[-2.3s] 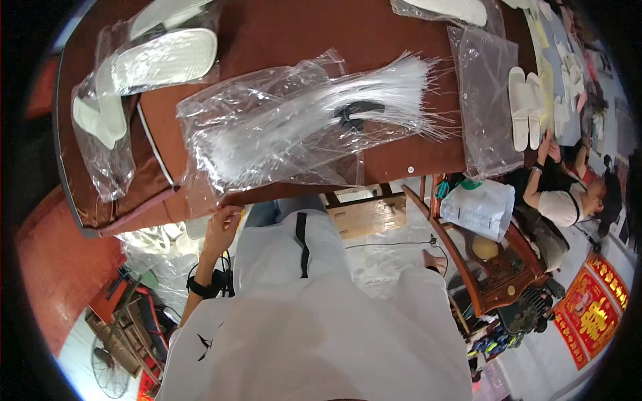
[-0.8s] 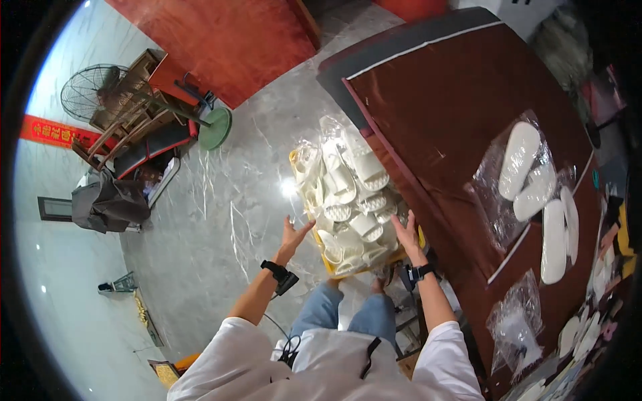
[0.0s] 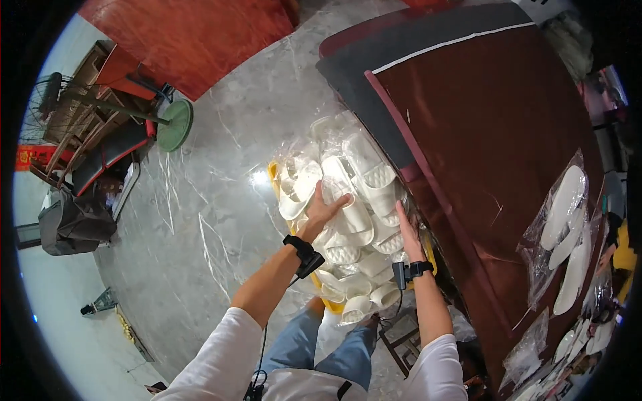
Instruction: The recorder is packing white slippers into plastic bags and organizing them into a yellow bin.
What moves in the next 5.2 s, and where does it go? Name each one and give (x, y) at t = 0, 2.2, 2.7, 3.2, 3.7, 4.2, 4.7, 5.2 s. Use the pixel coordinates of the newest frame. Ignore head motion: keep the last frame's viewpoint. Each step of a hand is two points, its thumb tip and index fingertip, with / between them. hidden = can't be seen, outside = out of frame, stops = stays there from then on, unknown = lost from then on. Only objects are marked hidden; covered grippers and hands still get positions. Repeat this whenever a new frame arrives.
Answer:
bunch of bagged white slippers: (363, 195) (559, 338) (551, 339) (551, 339) (551, 339) (551, 339) (551, 339) hidden
bunch of bagged white slippers: hidden hidden (348, 205) (348, 205) (367, 209) (353, 241) (507, 317) (587, 354)
left hand: (348, 198)/(317, 181) (578, 345)/(584, 332) (367, 276)/(367, 262) (325, 172)/(290, 150) (349, 200)/(345, 200) (341, 247)/(343, 245) outside unknown
right hand: (399, 205)/(408, 201) (558, 346)/(566, 345) (477, 332)/(483, 319) (374, 225)/(407, 215) (381, 233)/(394, 229) (383, 279)/(382, 273) outside/(519, 383) (572, 348)/(573, 343)

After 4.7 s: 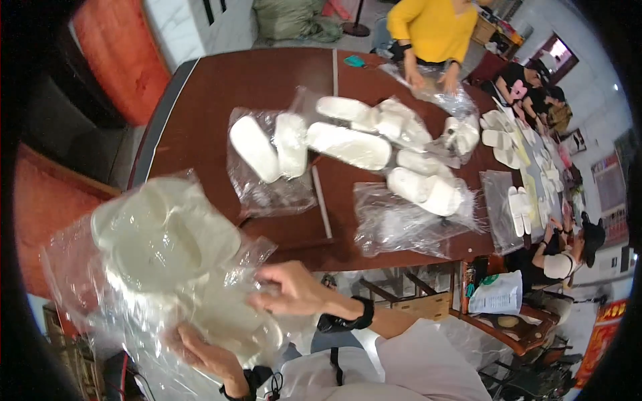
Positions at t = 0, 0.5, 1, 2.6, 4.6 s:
bunch of bagged white slippers: (181, 271) (439, 138) (420, 156) stops
bunch of bagged white slippers: hidden hidden (205, 290) (188, 275) (475, 149)
left hand: (182, 326)/(176, 314) (466, 134)/(459, 118) (370, 263)/(376, 249) (214, 291)/(213, 288) (376, 213)/(382, 209)
right hand: (255, 301)/(254, 286) (461, 152)/(458, 148) (473, 181)/(476, 185) (229, 270)/(229, 263) (460, 176)/(470, 169)

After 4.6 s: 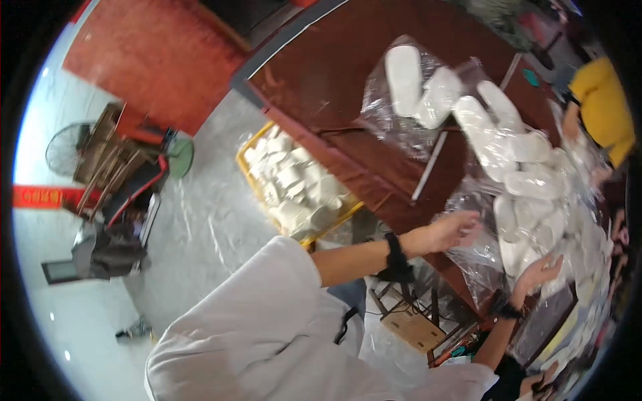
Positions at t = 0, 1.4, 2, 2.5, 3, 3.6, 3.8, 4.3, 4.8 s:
bunch of bagged white slippers: (309, 216) (314, 208) (278, 174) (517, 190) (568, 236) (558, 214) stops
left hand: (475, 218)/(480, 221) (298, 219)/(295, 210) (221, 185)/(219, 178) (501, 142)/(512, 129) (569, 205)/(585, 180) (399, 232)/(405, 225) (304, 219)/(302, 212) (287, 177)/(257, 174) (290, 166)/(278, 160)
right hand: (552, 260)/(562, 263) (328, 196)/(327, 192) (289, 207)/(286, 196) (569, 206)/(576, 203) (579, 242)/(598, 248) (518, 242)/(523, 234) (364, 243)/(360, 233) (326, 174)/(348, 160) (314, 168)/(336, 162)

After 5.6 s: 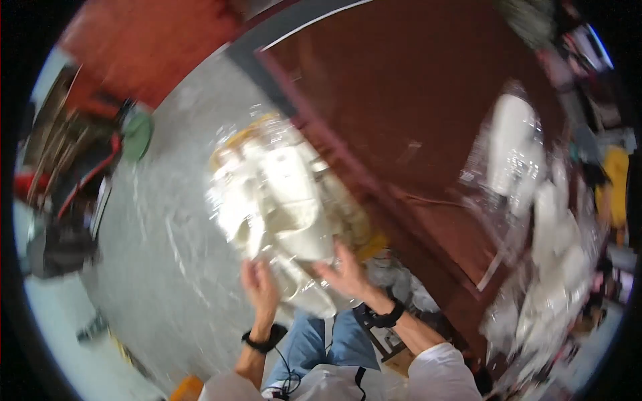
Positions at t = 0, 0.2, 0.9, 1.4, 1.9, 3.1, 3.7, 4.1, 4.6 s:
bunch of bagged white slippers: (281, 216) (276, 219) (526, 227) (523, 240) (533, 239) stops
bunch of bagged white slippers: hidden hidden (269, 166) (269, 166) (269, 166) (278, 178) (333, 231) (566, 219) (546, 195)
left hand: (260, 263)/(263, 268) (238, 283)/(244, 288) (552, 275)/(557, 263) (535, 307)/(550, 292) (280, 245)/(279, 232) (274, 216)/(271, 211) (268, 310)/(273, 309) (556, 302)/(573, 294) (528, 219)/(549, 188)
right hand: (315, 266)/(321, 242) (334, 292)/(342, 249) (558, 283)/(562, 277) (547, 302)/(558, 299) (349, 266)/(347, 261) (317, 202)/(317, 196) (375, 295)/(367, 273) (541, 322)/(545, 299) (536, 288)/(534, 281)

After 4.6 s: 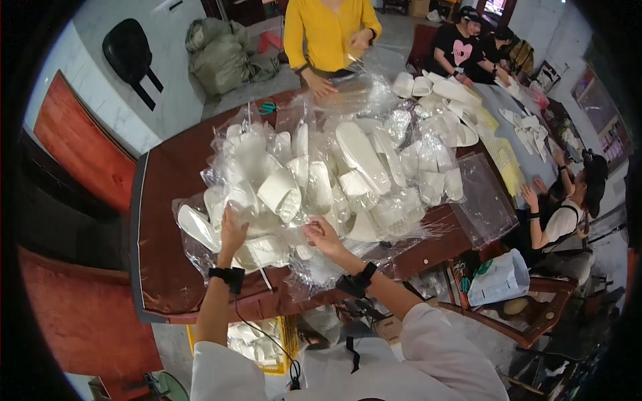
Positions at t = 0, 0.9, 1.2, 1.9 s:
left hand: (246, 225)/(227, 202) (255, 366)/(252, 373) (251, 353)/(255, 360) (260, 354)/(261, 354)
right hand: (304, 228)/(305, 223) (279, 329)/(280, 324) (264, 318)/(272, 308) (262, 329)/(269, 322)

